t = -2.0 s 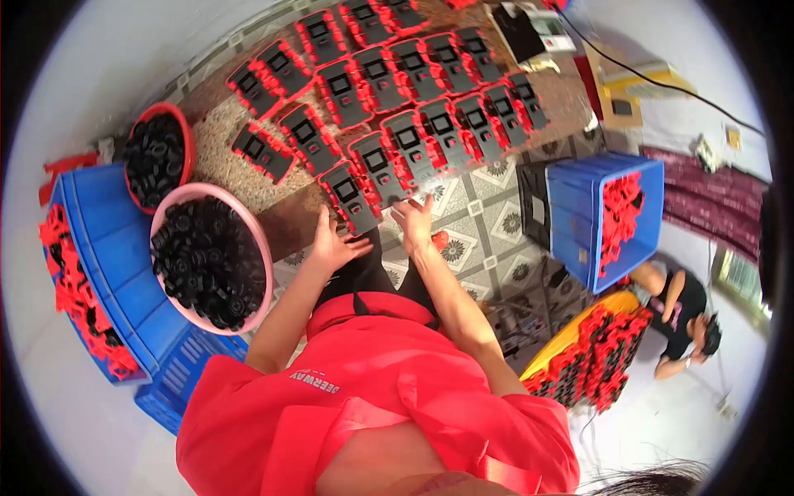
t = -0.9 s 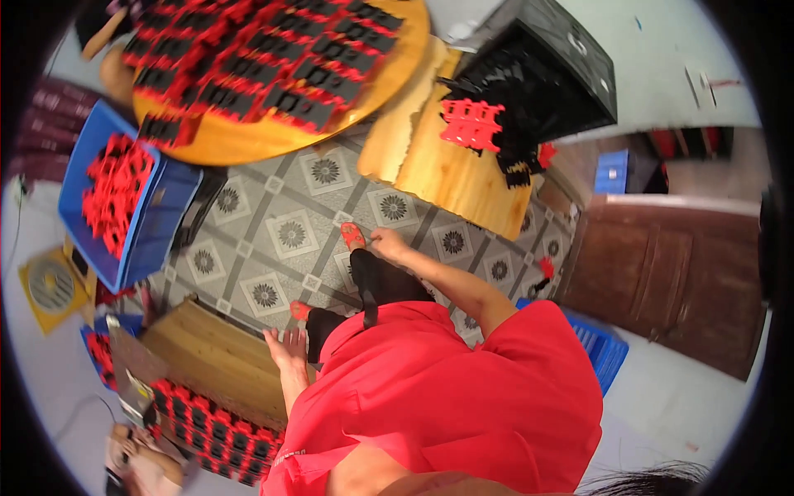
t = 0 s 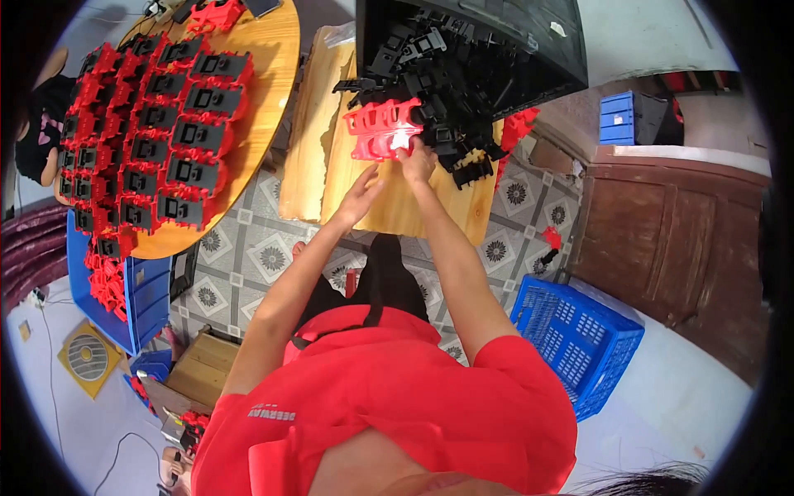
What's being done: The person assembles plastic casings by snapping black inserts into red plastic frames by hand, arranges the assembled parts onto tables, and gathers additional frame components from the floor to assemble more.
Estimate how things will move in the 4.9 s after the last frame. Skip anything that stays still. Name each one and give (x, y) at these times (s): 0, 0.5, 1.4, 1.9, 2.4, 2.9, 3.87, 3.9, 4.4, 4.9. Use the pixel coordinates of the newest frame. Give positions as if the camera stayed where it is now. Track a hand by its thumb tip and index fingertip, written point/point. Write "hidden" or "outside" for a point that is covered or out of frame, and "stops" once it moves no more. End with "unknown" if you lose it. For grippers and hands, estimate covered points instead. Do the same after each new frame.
red plastic frame: (383, 146) (398, 144) (333, 193) (301, 219) (325, 239) (327, 213) (310, 171) stops
red plastic frame: (385, 128) (385, 128) (385, 128) (385, 128) (385, 128) (385, 128) (401, 153) (398, 152) (377, 172) (362, 168)
black plastic insert: hidden hidden (373, 177) (303, 215) (324, 239) (326, 214) (309, 170) stops
black plastic insert: hidden hidden hidden hidden hidden hidden (430, 71) (430, 71) (431, 75) (380, 152)
left hand: (383, 178)/(377, 164) (417, 155)/(388, 139) (318, 202)/(291, 167) (290, 230)/(248, 188) (301, 218)/(292, 198) (306, 208)/(305, 208) (401, 164)/(373, 154) (407, 160)/(377, 151) (362, 176)/(344, 170) (355, 171)/(321, 151)
right hand: (398, 148)/(413, 137) (419, 178)/(416, 176) (387, 194)/(403, 182) (322, 237)/(335, 224) (303, 198)/(304, 182) (358, 210)/(365, 195) (420, 182)/(421, 176) (419, 183)/(420, 177) (444, 75)/(441, 71) (402, 164)/(406, 148)

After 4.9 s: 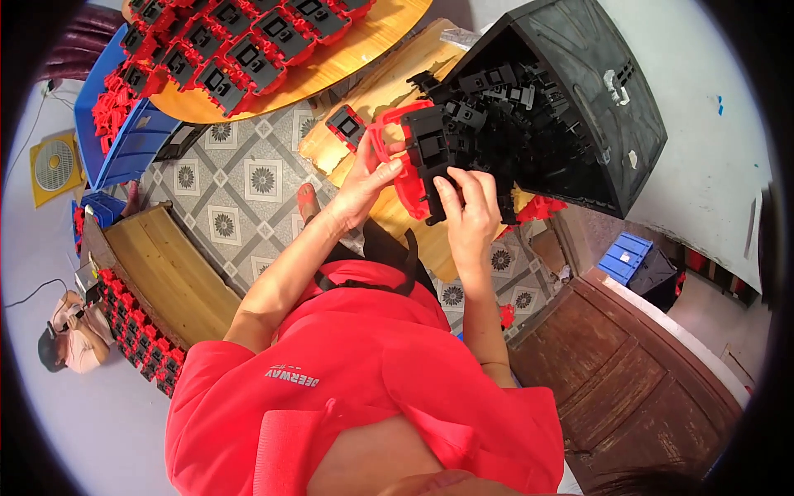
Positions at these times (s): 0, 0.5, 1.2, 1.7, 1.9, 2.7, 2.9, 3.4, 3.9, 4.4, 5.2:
red plastic frame: (350, 129) (350, 129) (350, 128) (378, 105) stops
red plastic frame: (404, 161) (383, 165) (323, 186) (349, 142) (353, 136) stops
red plastic frame: (424, 137) (424, 137) (424, 137) (405, 148) (418, 155) (409, 169) (405, 161) (398, 166) (405, 176) (407, 219) (327, 166)
black plastic insert: (349, 128) (349, 128) (349, 127) (378, 104) stops
black plastic insert: (433, 161) (388, 167) (323, 185) (349, 141) (353, 135) stops
black plastic insert: hidden hidden hidden hidden hidden (477, 123) (464, 148) (418, 159) (410, 172) (405, 219) (330, 167)
left hand: (398, 160)/(380, 123) (382, 166)/(351, 117) (312, 184)/(304, 174) (341, 139)/(326, 135) (381, 158)/(342, 137) (392, 170)/(383, 151) (388, 160)/(380, 139) (393, 164)/(382, 124) (398, 169)/(373, 128) (401, 197)/(382, 170) (326, 158)/(309, 159)
right hand: (441, 182)/(453, 171) (401, 183)/(419, 163) (348, 153)/(354, 117) (409, 138)/(410, 107) (436, 155)/(434, 137) (481, 128)/(483, 124) (479, 159)/(484, 150) (423, 185)/(433, 170) (413, 199)/(423, 184) (409, 180)/(410, 171) (388, 134)/(399, 92)

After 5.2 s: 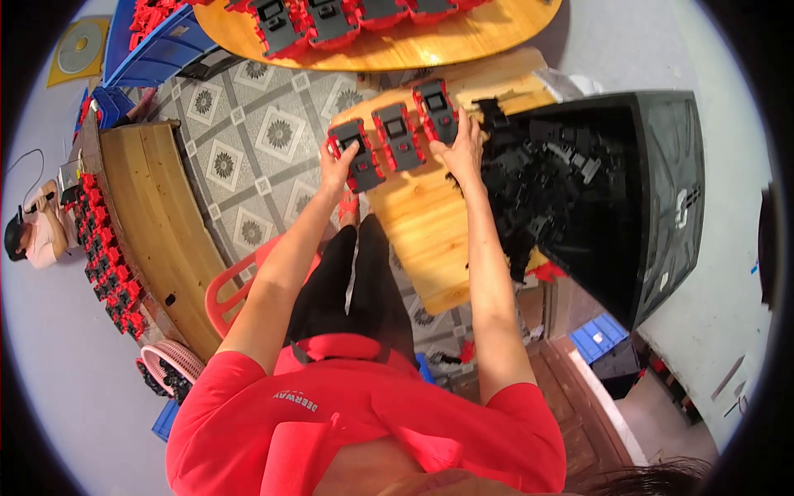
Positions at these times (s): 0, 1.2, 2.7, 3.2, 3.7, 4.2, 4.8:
red plastic frame: (437, 113) (232, 144) (74, 252) (85, 259) (80, 269) stops
red plastic frame: (398, 138) (215, 199) (82, 265) (84, 262) (79, 266) (66, 247) (76, 255)
red plastic frame: (355, 155) (219, 224) (101, 276) (99, 275) (97, 275) (94, 278) (76, 273)
black plastic insert: (437, 112) (232, 144) (74, 251) (85, 259) (80, 269) stops
black plastic insert: (398, 136) (214, 199) (82, 265) (84, 262) (79, 266) (66, 247) (76, 255)
black plastic insert: (355, 154) (220, 224) (100, 276) (99, 275) (97, 275) (94, 278) (76, 273)
left hand: (355, 143)/(335, 136) (222, 225)/(197, 224) (90, 275)/(109, 287) (89, 274)/(109, 287) (89, 276)/(105, 285) (86, 280)/(101, 289) (71, 274)/(84, 282)
right hand: (433, 144)/(463, 105) (259, 177)/(258, 119) (77, 251)/(72, 240) (88, 261)/(82, 249) (86, 264)/(77, 260) (74, 247)/(63, 238) (68, 263)/(68, 264)

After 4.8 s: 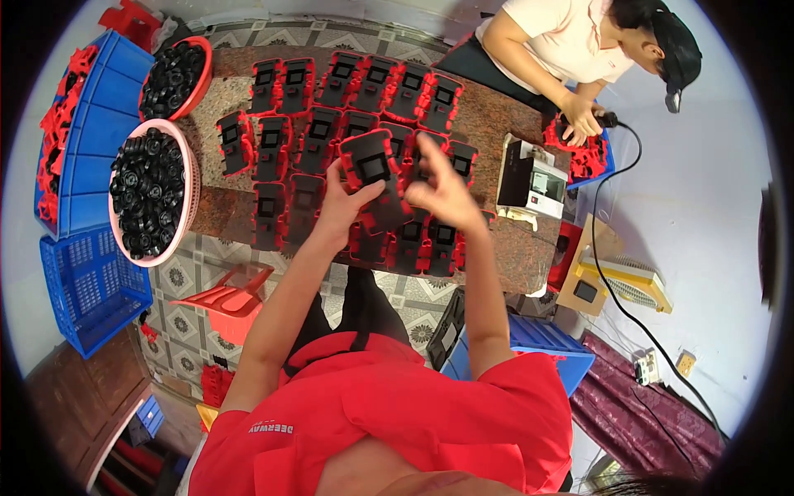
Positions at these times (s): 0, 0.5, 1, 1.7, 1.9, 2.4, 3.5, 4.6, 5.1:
red plastic frame: (376, 180) (501, 112) (467, 111) (469, 116) (469, 116) (469, 116) hidden hidden hidden
black plastic insert: (376, 180) (503, 111) (468, 110) (469, 115) (469, 115) (469, 115) hidden hidden hidden
left hand: (382, 184)/(352, 160) (390, 190)/(356, 155) (284, 288)/(260, 274) (271, 326)/(266, 307) (266, 339)/(260, 324) (280, 339)/(281, 329) (267, 354)/(263, 347) (303, 405)/(307, 404) (268, 425)/(272, 422)
right hand: (404, 195)/(423, 139) (482, 123)/(520, 111) (463, 117)/(498, 107) (297, 356)/(293, 347) (301, 368)/(297, 360) (349, 367)/(347, 362) (395, 352)/(401, 347) (244, 338)/(247, 338) (213, 362)/(212, 357)

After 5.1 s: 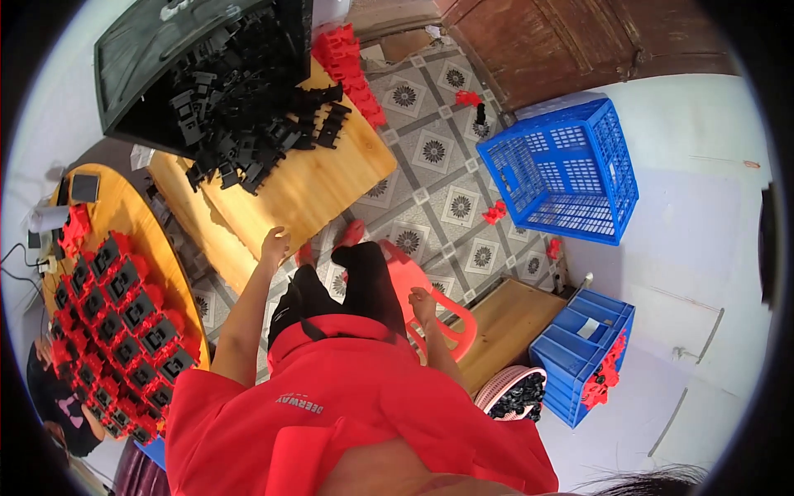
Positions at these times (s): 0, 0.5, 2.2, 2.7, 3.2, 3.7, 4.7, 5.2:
red plastic frame: (468, 98) (468, 98) (479, 119) (456, 146) (445, 137) (329, 174) (294, 166) (294, 166)
red plastic frame: (495, 212) (495, 212) (516, 233) (482, 216) (489, 173) (413, 132) (315, 192) (279, 252)
narrow black plastic part: (480, 113) (480, 113) (480, 113) (447, 135) (430, 122) (316, 194) (266, 200) (266, 200)
left hand: (289, 235)/(283, 228) (301, 223)/(280, 214) (472, 113)/(476, 110) (451, 141)/(449, 140) (441, 141)/(439, 136) (333, 180)/(323, 179) (321, 223)/(292, 229) (280, 254)/(260, 270)
right hand: (410, 294)/(412, 289) (469, 233)/(467, 232) (498, 235)/(510, 230) (479, 217)/(484, 218) (491, 168)/(496, 158) (420, 129)/(407, 117) (302, 174)/(292, 169) (288, 218)/(281, 216)

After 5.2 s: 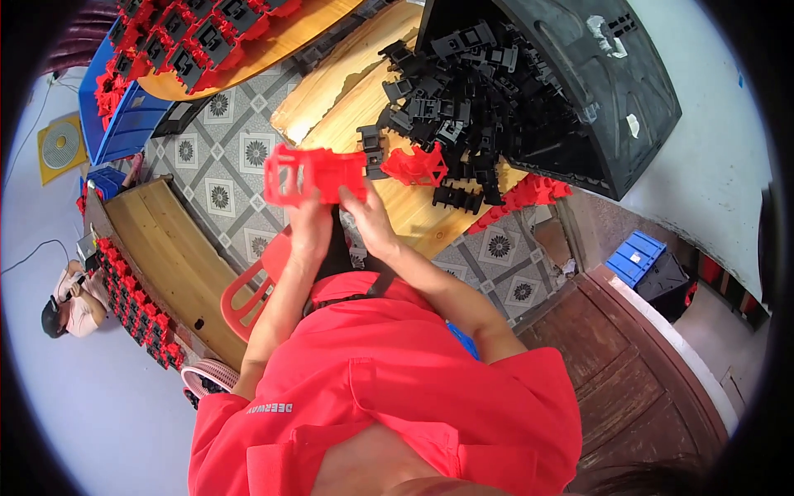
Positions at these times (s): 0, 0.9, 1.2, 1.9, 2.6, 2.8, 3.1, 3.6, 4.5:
red plastic frame: (315, 176) (328, 169) (324, 173) (333, 164) (314, 127) (322, 136) (328, 141) (333, 154) (309, 108)
black plastic insert: (454, 128) (426, 103) (401, 113) (357, 143) (355, 108) (307, 135) (306, 139) (305, 163) (278, 113)
left hand: (309, 190)/(293, 159) (306, 164)/(332, 152) (299, 162)/(340, 143) (309, 157)/(348, 149) (277, 128)/(282, 110) (290, 133)/(295, 109) (296, 135)/(301, 108) (323, 151)/(286, 109) (277, 74)/(287, 66)
right hand: (352, 182)/(355, 170) (438, 128)/(441, 106) (430, 118)/(418, 114) (373, 151)/(353, 124) (406, 135)/(422, 123) (357, 153)/(375, 139) (350, 152)/(369, 142) (343, 144)/(370, 125) (324, 143)/(335, 95)

